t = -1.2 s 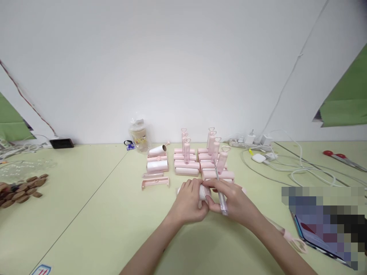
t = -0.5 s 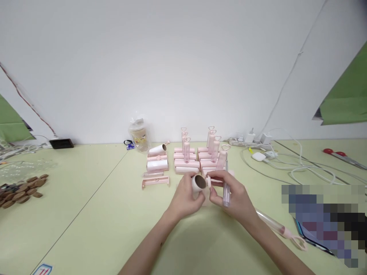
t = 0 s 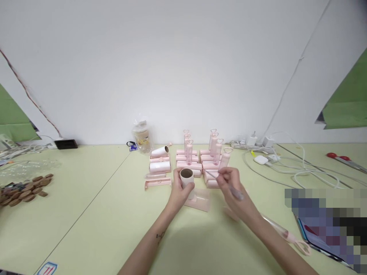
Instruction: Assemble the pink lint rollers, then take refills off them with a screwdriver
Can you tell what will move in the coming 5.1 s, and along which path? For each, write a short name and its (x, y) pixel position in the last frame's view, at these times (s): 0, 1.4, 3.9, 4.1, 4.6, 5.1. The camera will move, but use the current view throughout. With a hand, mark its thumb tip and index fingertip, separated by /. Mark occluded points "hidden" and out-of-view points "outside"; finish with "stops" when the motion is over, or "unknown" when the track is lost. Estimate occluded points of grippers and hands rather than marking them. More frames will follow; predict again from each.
clear-handled screwdriver: (231, 188) (259, 199) (281, 224) (231, 201) (203, 173) (198, 176)
white refill roll: (187, 182) (195, 196) (183, 186) stops
pink roller frame: (231, 214) (238, 204) hidden (193, 259) (190, 255) (178, 217)
clear handle tube: (274, 225) (268, 219) (194, 232) (212, 222) (207, 225) (210, 225)
pink heart-loop handle cap: (298, 244) (297, 241) (256, 207) (218, 200) (193, 177) (188, 178)
left hand: (192, 182)/(186, 171) (201, 207)/(204, 186) (176, 266)/(173, 274) (197, 258)/(196, 252) (187, 251)/(192, 245) (195, 245)/(192, 244)
right hand: (216, 176)/(216, 174) (248, 203)/(250, 202) (259, 219)/(260, 231) (215, 196)/(225, 210) (192, 171)/(191, 177) (188, 174)/(188, 179)

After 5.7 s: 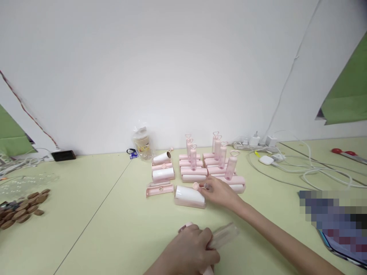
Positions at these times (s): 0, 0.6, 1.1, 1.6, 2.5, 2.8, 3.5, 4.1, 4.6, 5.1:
clear-handled screwdriver: (208, 186) (221, 199) (237, 215) stops
white refill roll: (190, 196) (190, 196) (190, 196) (190, 196) (171, 210) (149, 226) (156, 181) (160, 172) stops
translucent roller cover: (190, 204) (190, 204) (190, 204) (190, 204) (169, 220) (145, 238) (160, 187) (160, 183) (161, 178) (161, 178)
pink roller frame: (188, 228) (188, 239) (193, 253) (198, 265) (168, 243) (166, 223) (163, 197) (167, 187) (162, 187) (162, 187)
clear handle tube: (222, 236) (210, 218) (230, 219) (252, 220) (181, 233) (159, 251) (167, 205) (171, 181) stops
white refill roll: (234, 188) (234, 188) (234, 188) (234, 188) (234, 188) (234, 188) (234, 188) (234, 188) (229, 191) (217, 219)
pink roller frame: (231, 180) (231, 180) (231, 180) (231, 180) (231, 180) (231, 180) (231, 180) (231, 180) (228, 182) (215, 207)
translucent roller cover: (236, 192) (236, 192) (236, 192) (236, 192) (236, 192) (236, 192) (236, 192) (236, 192) (229, 195) (215, 222)
clear handle tube: (231, 168) (231, 168) (231, 168) (231, 168) (231, 168) (231, 168) (231, 168) (231, 168) (235, 174) (237, 198)
pink heart-loop handle cap: (234, 154) (234, 154) (234, 154) (234, 154) (234, 154) (234, 154) (234, 154) (234, 154) (245, 165) (260, 190)
left hand: (206, 267)/(209, 260) (210, 239)/(201, 221) unknown
right hand: (200, 185)/(199, 187) (227, 207)/(221, 205) unknown

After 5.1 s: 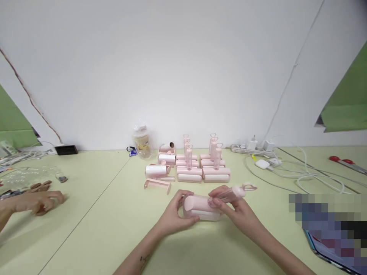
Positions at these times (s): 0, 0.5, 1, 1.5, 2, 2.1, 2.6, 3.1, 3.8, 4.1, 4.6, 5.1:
clear-handled screwdriver: (228, 213) (230, 211) (231, 211) (236, 203) (231, 227) (231, 230) (225, 235) (242, 199) (244, 193) (233, 192) (208, 179) (204, 184)
white refill roll: (203, 214) (201, 204) (191, 224) (196, 233) (194, 230) (193, 229) (193, 222) (209, 213) (204, 215) (192, 209) (185, 189) (181, 193)
pink roller frame: (204, 204) (208, 211) (203, 226) (206, 235) (204, 231) (203, 230) (205, 219) (222, 209) (231, 207) (222, 213) (219, 222) (219, 222)
translucent roller cover: (202, 218) (185, 192) stops
clear handle tube: (225, 197) (244, 206) (230, 233) (227, 246) (219, 233) (217, 232) (224, 219) (232, 205) (234, 208) (235, 209) (237, 212) (237, 212)
pink heart-loop handle cap: (245, 189) (281, 209) (261, 244) (256, 263) (255, 241) (255, 237) (255, 220) (269, 209) (278, 209) (271, 211) (260, 214) (260, 214)
left hand: (195, 219)/(192, 199) (183, 198)/(179, 186) (201, 219)/(198, 213) (210, 235)/(208, 224) (206, 228)/(204, 222) (205, 225)/(203, 221) (201, 212)/(197, 209) (214, 205)/(210, 204) (210, 205)/(202, 203) (201, 199)/(193, 197) (189, 196)/(188, 188) (183, 199)/(183, 191)
right hand: (214, 199)/(212, 198) (236, 221)/(222, 207) (225, 203)/(228, 193) (230, 200)/(237, 201) (223, 225)/(211, 218) (223, 226)/(210, 217) (217, 225)/(206, 217) (236, 202)/(226, 206) (237, 193)/(233, 195) (230, 198)/(227, 202) (196, 192)/(203, 189) (194, 198)/(199, 193)

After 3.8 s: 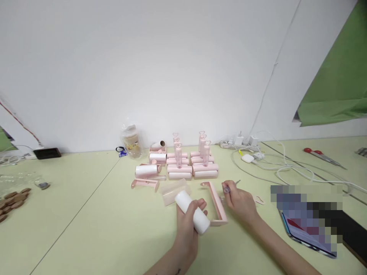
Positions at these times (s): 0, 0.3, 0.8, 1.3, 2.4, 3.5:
clear-handled screwdriver: (231, 187) (220, 187) (196, 177) (192, 181) (207, 165) (198, 165)
white refill roll: (192, 212) (181, 207) (176, 187) (173, 191) (178, 176) (170, 167)
pink roller frame: (216, 202) (208, 209) (200, 222) stops
pink heart-loop handle cap: (259, 200) (253, 202) (243, 206) stops
left hand: (198, 202)/(192, 200) (190, 196)/(183, 194) (179, 194)/(178, 186) (173, 197)/(173, 190) (180, 183)/(178, 172) (170, 171)/(169, 160)
right hand: (223, 188)/(220, 190) (217, 193)/(215, 196) (185, 190)/(191, 187) (183, 195)/(188, 190) (208, 152)/(198, 164) (195, 164)/(192, 170)

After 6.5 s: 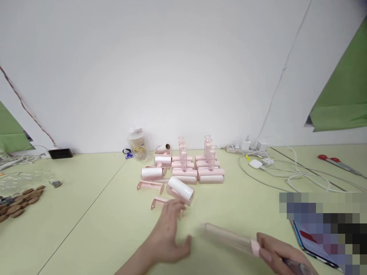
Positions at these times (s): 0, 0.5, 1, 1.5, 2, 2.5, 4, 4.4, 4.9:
clear-handled screwdriver: hidden hidden (284, 241) (211, 208) (194, 235) (187, 235) (203, 179) (218, 176) (224, 214)
pink roller frame: (163, 203) (163, 203) (163, 203) (163, 203) (170, 202) (171, 203) (150, 202) (149, 203) (145, 202)
clear handle tube: hidden hidden (160, 260) (180, 217) (177, 213) (171, 222) (153, 213) (151, 213) (149, 212)
pink heart-loop handle cap: hidden hidden (245, 216) (189, 209) (164, 186) hidden hidden hidden hidden
pink lint roller frame with handle: (211, 172) (211, 172) (211, 172) (211, 172) (211, 172) (211, 172) (211, 172) (213, 173) (209, 214)
white refill roll: (211, 178) (211, 178) (211, 178) (211, 178) (211, 178) (211, 178) hidden (210, 180) (211, 226)
translucent roller cover: (211, 182) (211, 182) (211, 182) (211, 182) (211, 182) (211, 182) hidden (210, 184) (209, 231)

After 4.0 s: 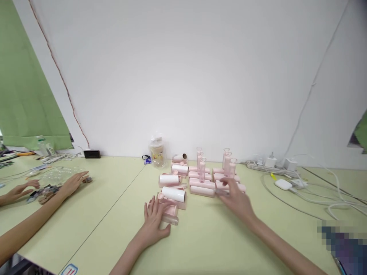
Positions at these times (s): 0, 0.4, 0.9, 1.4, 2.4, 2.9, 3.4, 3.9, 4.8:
clear-handled screwdriver: (222, 192) (238, 192) (247, 234) (319, 237) outside (259, 274) outside (287, 258) (248, 209)
pink lint roller frame with handle: (231, 183) (232, 188) (230, 230) (243, 200) outside outside (260, 268) (263, 242) (255, 242)
white refill roll: hidden (229, 195) (231, 243) (230, 252) (228, 274) (228, 273) (240, 262) (223, 202) (215, 205)
translucent roller cover: hidden (229, 199) (230, 248) (222, 218) (217, 217) stops
left hand: (164, 226)/(170, 205) (165, 225)/(163, 205) (227, 264)/(205, 210) (221, 232)/(202, 200) (248, 274)/(245, 258) (250, 274)/(244, 258) (253, 248)/(244, 239) (233, 196)/(224, 196) (216, 212)/(218, 200)
right hand: (220, 190)/(220, 183) (236, 195)/(237, 188) (243, 252)/(238, 224) (269, 209)/(273, 209) (254, 265)/(245, 267) outside (268, 262)/(248, 242) (271, 235)/(259, 229) (229, 207)/(226, 201)

